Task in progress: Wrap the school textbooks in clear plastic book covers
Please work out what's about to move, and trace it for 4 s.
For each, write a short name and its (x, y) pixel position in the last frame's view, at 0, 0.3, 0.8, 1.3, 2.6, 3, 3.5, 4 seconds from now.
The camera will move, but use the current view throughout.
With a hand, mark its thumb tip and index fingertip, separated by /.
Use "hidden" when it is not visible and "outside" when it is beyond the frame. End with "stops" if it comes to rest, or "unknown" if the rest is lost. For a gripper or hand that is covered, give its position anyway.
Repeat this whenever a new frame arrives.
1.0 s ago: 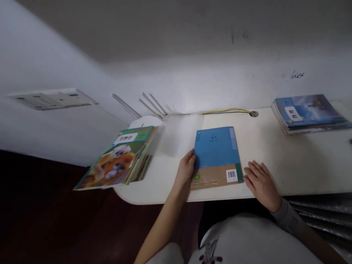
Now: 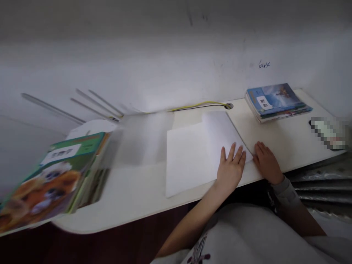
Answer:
blue math textbook: (208, 153) (208, 154) (210, 153) (214, 155) stops
clear plastic book cover: (215, 153) (218, 153) (224, 151) (227, 153) (221, 157) (223, 158) (223, 155) (225, 154)
left hand: (242, 164)/(246, 153) (242, 164)/(247, 156) (249, 159)/(251, 151) (252, 170)/(255, 161) (252, 171)/(254, 165) (254, 177)/(256, 171) (253, 156)/(249, 154) (245, 137)/(244, 128)
right hand: (254, 156)/(255, 146) (256, 154)/(254, 144) (259, 153)/(257, 141) (258, 153)/(258, 141) (240, 123)/(243, 126) (240, 122)/(237, 123) (247, 130)/(247, 127) (246, 129)/(245, 129)

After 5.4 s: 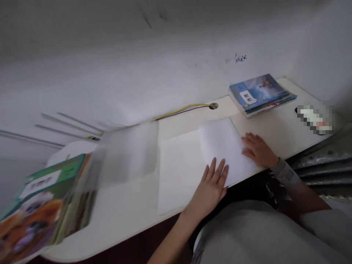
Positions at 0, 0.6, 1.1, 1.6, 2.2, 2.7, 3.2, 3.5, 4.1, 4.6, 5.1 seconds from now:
blue math textbook: (203, 158) (206, 157) (209, 156) (210, 157) (208, 159) (210, 159) (210, 157) (214, 156) (210, 157) (210, 157) (213, 154)
left hand: (225, 184)/(229, 168) (227, 178)/(234, 167) (233, 176)/(238, 166) (205, 175)/(199, 157) (167, 185)/(155, 170) (161, 185)/(164, 171) (162, 185)/(165, 173) (162, 185)/(166, 173) (161, 184)/(161, 170) (170, 180)/(162, 169) (171, 182)/(164, 170)
right hand: (242, 152)/(242, 139) (241, 155)/(241, 140) (241, 155)/(242, 140) (242, 158)/(237, 146) (232, 171)/(228, 158) (230, 162)/(228, 151) (224, 164)/(222, 142) (228, 163)/(226, 141) (222, 194)/(218, 167) (232, 179)/(227, 175) (236, 179)/(237, 178)

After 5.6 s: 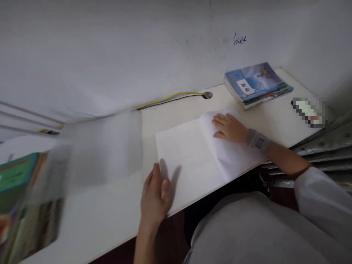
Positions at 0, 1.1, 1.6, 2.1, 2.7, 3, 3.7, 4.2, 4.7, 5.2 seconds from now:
blue math textbook: (210, 152) (212, 149) (210, 153) (208, 149) (236, 141) (235, 142) (234, 141) (222, 145) stops
clear plastic book cover: (210, 152) (212, 149) (209, 153) (209, 153) (190, 160) (189, 159) (189, 161) (175, 156) (168, 160) (168, 159)
left hand: (167, 181)/(157, 165) (156, 183)/(151, 170) (150, 176)/(155, 174) (174, 142)/(175, 153) (220, 158)/(211, 145) (221, 160)/(210, 146) (223, 159)/(210, 146) (188, 174)/(171, 162) (177, 175)/(178, 163) (193, 177)/(184, 162)
right hand: (214, 138)/(213, 125) (224, 155)/(222, 139) (216, 172)/(210, 155) (218, 163)/(207, 145) (250, 128)/(248, 119) (252, 129)/(248, 125) (253, 136)/(241, 120) (198, 174)/(187, 156) (194, 174)/(186, 160) (184, 137)/(179, 121)

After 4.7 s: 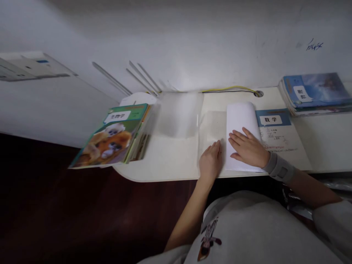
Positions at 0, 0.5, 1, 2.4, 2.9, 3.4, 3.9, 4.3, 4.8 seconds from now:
blue math textbook: (262, 139) (260, 140) (262, 141) (261, 141) (260, 142) (259, 141) (259, 141) (257, 140) (255, 139)
left hand: (218, 149)/(220, 141) (228, 156)/(225, 142) (227, 156)/(225, 142) (224, 159)/(231, 150) (224, 159)/(230, 151) (226, 159)/(229, 147) (249, 174)/(255, 163) (246, 175)/(251, 164) (219, 156)/(221, 155)
right hand: (231, 154)/(228, 140) (233, 121)/(233, 108) (234, 120)/(238, 113) (234, 125)/(225, 126) (234, 114)/(230, 109) (247, 150)/(246, 129) (242, 132)/(245, 116) (239, 126)/(236, 114) (233, 177)/(225, 167)

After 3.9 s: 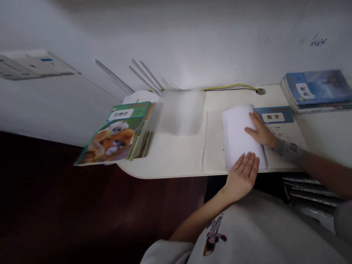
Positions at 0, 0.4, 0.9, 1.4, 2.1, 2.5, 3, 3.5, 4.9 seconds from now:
clear plastic book cover: (216, 139) (216, 139) (215, 131) (216, 132) (217, 131) (217, 130) (216, 130) (215, 139) (215, 139)
left hand: (252, 171)/(258, 160) (249, 172)/(254, 161) (222, 154)/(224, 152) (226, 153)/(225, 154) (228, 152)/(226, 158) (228, 155)/(225, 161) (232, 149)/(232, 148) (257, 163)/(262, 150) (245, 162)/(249, 150)
right hand: (245, 129)/(247, 114) (241, 124)/(238, 112) (236, 174)/(228, 164) (233, 168)/(227, 164) (236, 164)/(228, 157) (238, 161)/(231, 154) (241, 166)/(233, 149) (241, 110)/(241, 100) (236, 117)/(234, 107)

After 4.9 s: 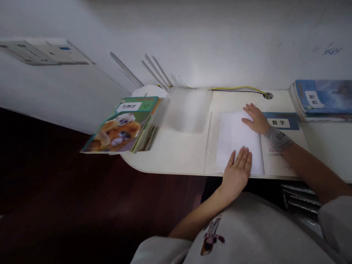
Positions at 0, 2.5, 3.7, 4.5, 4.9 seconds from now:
blue math textbook: (261, 144) (292, 141) (266, 149) (258, 154) (257, 142)
clear plastic book cover: (231, 142) (294, 141) (266, 148) (258, 151) (257, 139)
left hand: (247, 166)/(252, 153) (317, 146)/(312, 121) (231, 137)/(226, 136) (235, 120)/(234, 121) (226, 116)/(223, 114)
right hand: (241, 119)/(241, 109) (316, 131)/(304, 116) (296, 139)/(296, 143) (293, 135)/(291, 138) (280, 116)/(278, 116)

